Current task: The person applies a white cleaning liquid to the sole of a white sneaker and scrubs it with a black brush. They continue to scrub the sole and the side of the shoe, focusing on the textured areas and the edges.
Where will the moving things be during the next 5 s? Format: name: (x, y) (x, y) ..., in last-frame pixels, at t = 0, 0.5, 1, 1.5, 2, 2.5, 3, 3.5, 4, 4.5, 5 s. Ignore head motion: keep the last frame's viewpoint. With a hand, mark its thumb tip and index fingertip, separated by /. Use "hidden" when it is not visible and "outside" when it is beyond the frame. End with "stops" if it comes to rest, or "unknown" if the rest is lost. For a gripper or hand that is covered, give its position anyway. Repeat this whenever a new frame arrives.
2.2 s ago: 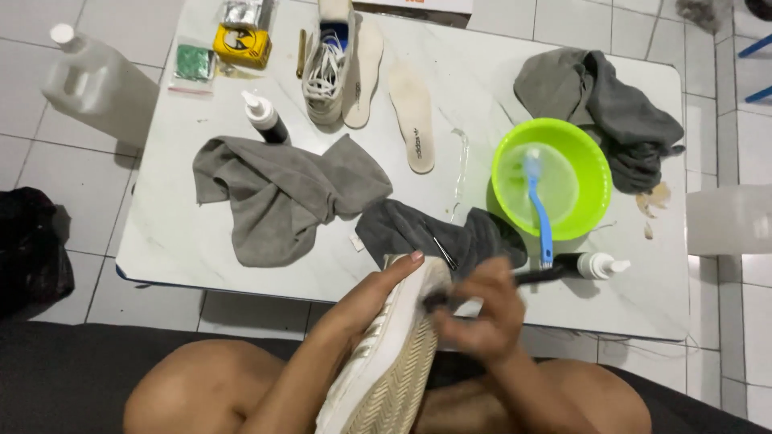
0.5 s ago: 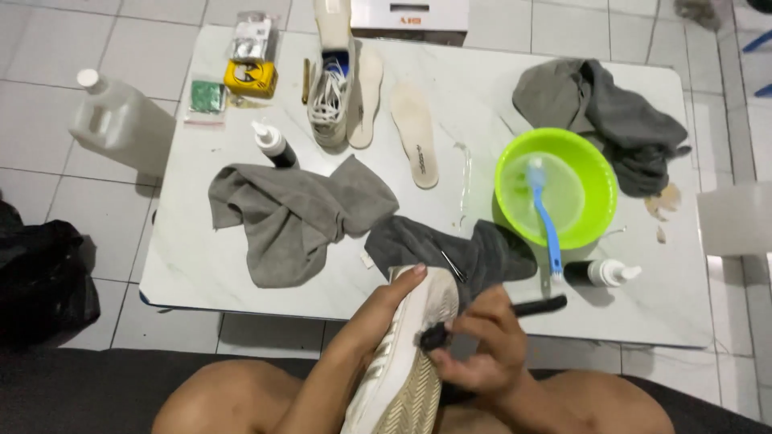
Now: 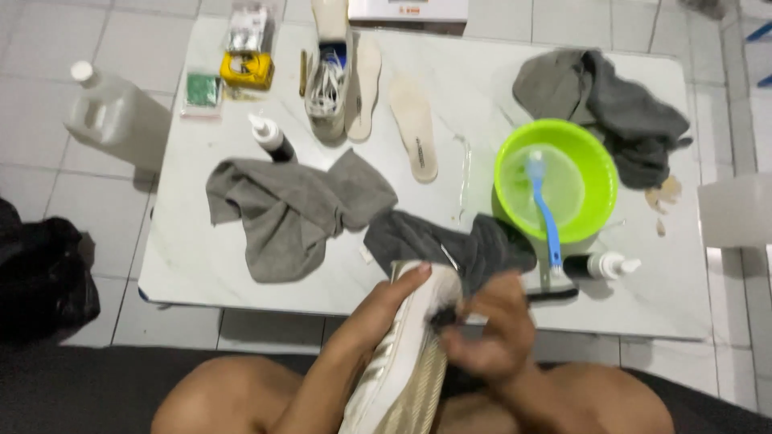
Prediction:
white sneaker with gold stripes: (402, 356) (405, 352) (413, 347) (420, 336) (423, 329) (427, 322) (423, 314) (417, 312) (419, 318) (420, 332) (423, 357)
black brush: (502, 305) (502, 297) (513, 285) (518, 285) (515, 285) (508, 278) (500, 275) (496, 295) (504, 293) (508, 285) (510, 306)
left hand: (420, 269)/(438, 292) (423, 270)/(432, 294) (418, 261)/(436, 279) (420, 262)/(442, 281) (417, 258)/(430, 283) (418, 253)/(427, 276) (416, 247)/(426, 278) (412, 245)/(418, 274) (420, 248)/(425, 276) (425, 263)/(430, 291) (424, 268)/(432, 293)
right hand: (442, 331)/(463, 308) (443, 325)/(464, 300) (457, 303)/(473, 285) (461, 303)/(482, 287) (457, 306)/(473, 286) (464, 290)/(476, 274) (460, 287)/(471, 274) (460, 308)/(469, 293) (465, 301)/(474, 287) (467, 289)/(478, 276) (469, 313)/(479, 297)

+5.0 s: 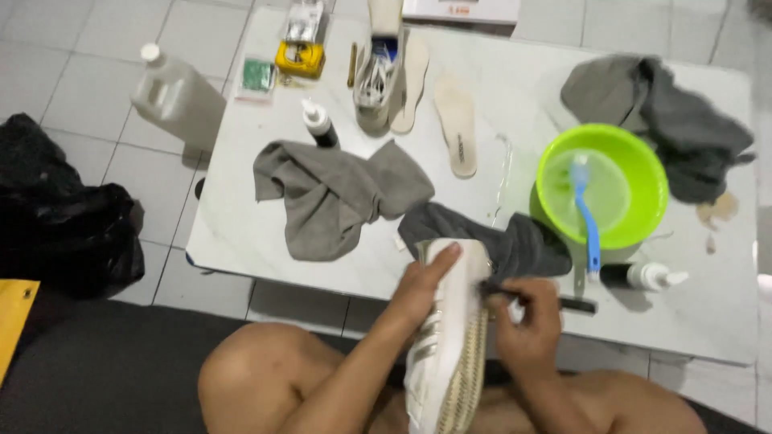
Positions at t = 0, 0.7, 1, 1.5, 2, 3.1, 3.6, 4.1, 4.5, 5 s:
white sneaker with gold stripes: (448, 341) (455, 336) (449, 331) (443, 329) (448, 333) (447, 328) (452, 334) (440, 344) (428, 336) (424, 329)
black brush: (538, 298) (545, 299) (529, 311) (528, 310) (535, 298) (532, 301) (544, 297) (538, 281) (519, 307) (521, 313)
left hand: (453, 253)/(459, 281) (460, 253)/(464, 274) (448, 244)/(451, 266) (444, 246)/(449, 276) (457, 256)/(453, 287) (458, 254)/(456, 274) (470, 261)/(467, 282) (482, 254)/(449, 272) (442, 246)/(451, 269) (427, 241)/(447, 253)
right hand: (495, 302)/(507, 287) (500, 309)/(512, 293) (484, 318)/(499, 303) (486, 319)/(497, 304) (496, 300)/(507, 286) (492, 305)/(501, 292) (504, 298)/(515, 283) (498, 271)/(509, 268) (472, 307)/(487, 299) (472, 311)/(486, 300)

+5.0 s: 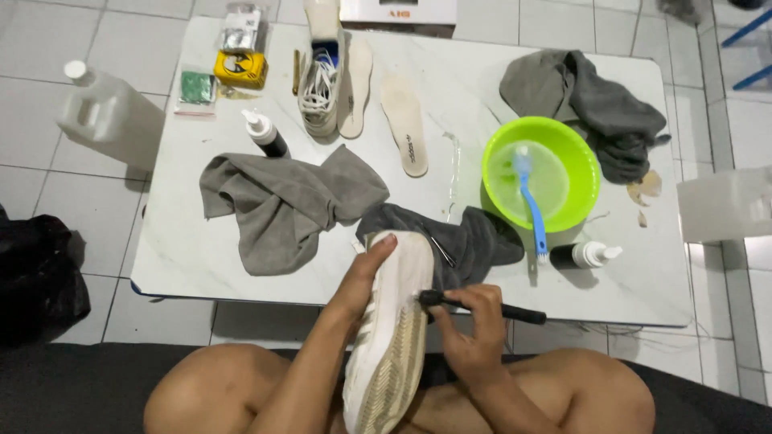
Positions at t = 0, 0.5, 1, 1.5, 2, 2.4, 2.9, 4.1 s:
white sneaker with gold stripes: (390, 332) (389, 335) (390, 332) (393, 334) (402, 339) (404, 344) (406, 342) (396, 296)
black brush: (481, 306) (487, 307) (491, 300) (497, 293) (507, 281) (496, 273) (500, 266) (484, 279)
left hand: (387, 242)/(408, 253) (384, 242)/(407, 247) (383, 239)/(404, 243) (393, 242)/(415, 252) (426, 247)/(424, 266) (433, 256)/(418, 276) (432, 245)/(425, 270) (414, 270)/(389, 262)
right hand: (435, 308)/(448, 296) (440, 308)/(452, 298) (443, 302)/(456, 292) (453, 292)/(467, 282) (465, 273)/(478, 270) (457, 266)/(468, 262) (460, 262)/(472, 258) (452, 278)/(458, 276)

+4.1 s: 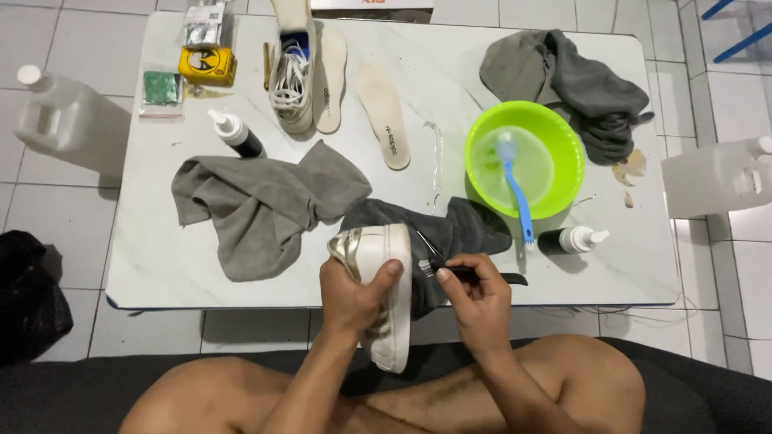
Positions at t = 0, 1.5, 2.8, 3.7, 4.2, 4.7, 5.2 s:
white sneaker with gold stripes: (384, 293) (386, 290) (386, 342) (381, 345) (383, 346) (386, 351) (373, 344)
black brush: (473, 272) (473, 269) (489, 268) (476, 274) (475, 264) (480, 259) (467, 274)
left hand: (400, 267)/(376, 258) (402, 271)/(375, 241) (403, 244)/(411, 266) (400, 238)/(402, 260) (401, 244)/(400, 268) (403, 255)/(410, 280) (389, 246)/(395, 269)
right hand: (441, 272)/(447, 270) (440, 277)/(444, 270) (436, 268)/(451, 259) (430, 275)/(444, 267) (432, 262)/(443, 256) (441, 259)/(452, 249) (423, 273)/(437, 269)

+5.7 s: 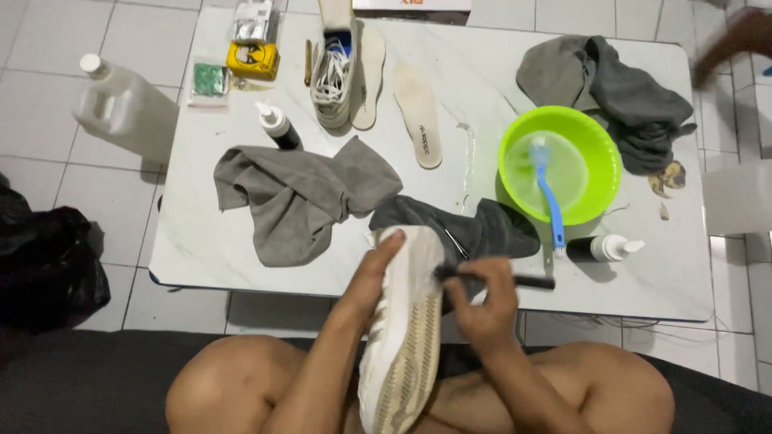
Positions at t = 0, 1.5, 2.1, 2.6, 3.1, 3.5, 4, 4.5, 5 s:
white sneaker with gold stripes: (404, 329) (411, 315) (409, 319) (407, 320) (403, 329) (400, 330) (401, 331) (415, 331) (419, 332)
black brush: (495, 277) (500, 247) (504, 262) (506, 262) (504, 254) (487, 298) (500, 274) (500, 270) (504, 260)
left hand: (404, 229)/(412, 252) (400, 238)/(420, 248) (403, 241)/(424, 253) (405, 238)/(426, 252) (431, 240)/(428, 270) (418, 242)/(424, 268) (426, 248)/(432, 261) (446, 230)/(423, 258) (449, 236)/(432, 262)
right hand: (446, 278)/(461, 271) (456, 254)/(471, 240) (457, 265)/(473, 253) (458, 262)/(475, 255) (457, 252)/(473, 249) (441, 304)/(456, 293) (467, 270)/(476, 256) (464, 265)/(474, 260) (469, 251)/(478, 250)

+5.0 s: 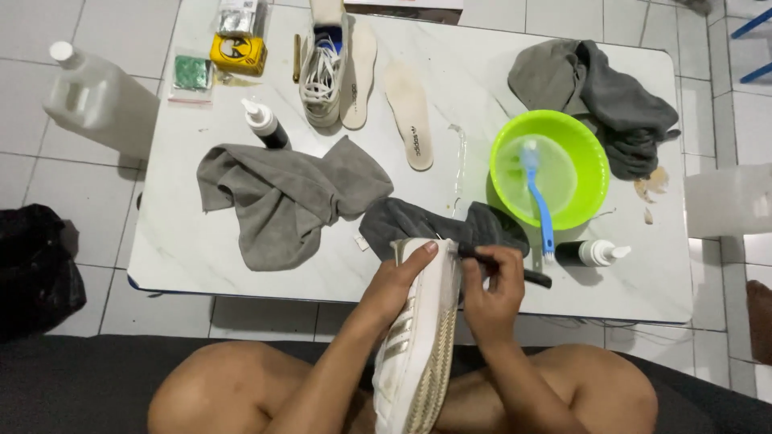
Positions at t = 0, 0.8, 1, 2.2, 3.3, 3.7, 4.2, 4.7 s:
white sneaker with gold stripes: (417, 340) (410, 339) (405, 324) (418, 302) (409, 313) (413, 310) (418, 302) (419, 296)
black brush: (503, 265) (494, 269) (485, 292) (509, 233) (518, 256) (516, 255) (515, 240) (506, 250)
left hand: (450, 243)/(430, 267) (415, 252)/(424, 267) (403, 247)/(412, 248) (389, 215)/(419, 222) (407, 220)/(429, 244) (408, 217)/(432, 234) (420, 200)/(430, 229) (410, 197)/(421, 220)
right hand: (468, 257)/(477, 255) (455, 268)/(469, 258) (446, 297)/(457, 285) (459, 241)/(478, 225) (464, 255)/(484, 243) (466, 256)/(482, 241) (468, 234)/(481, 228) (458, 248)/(472, 244)

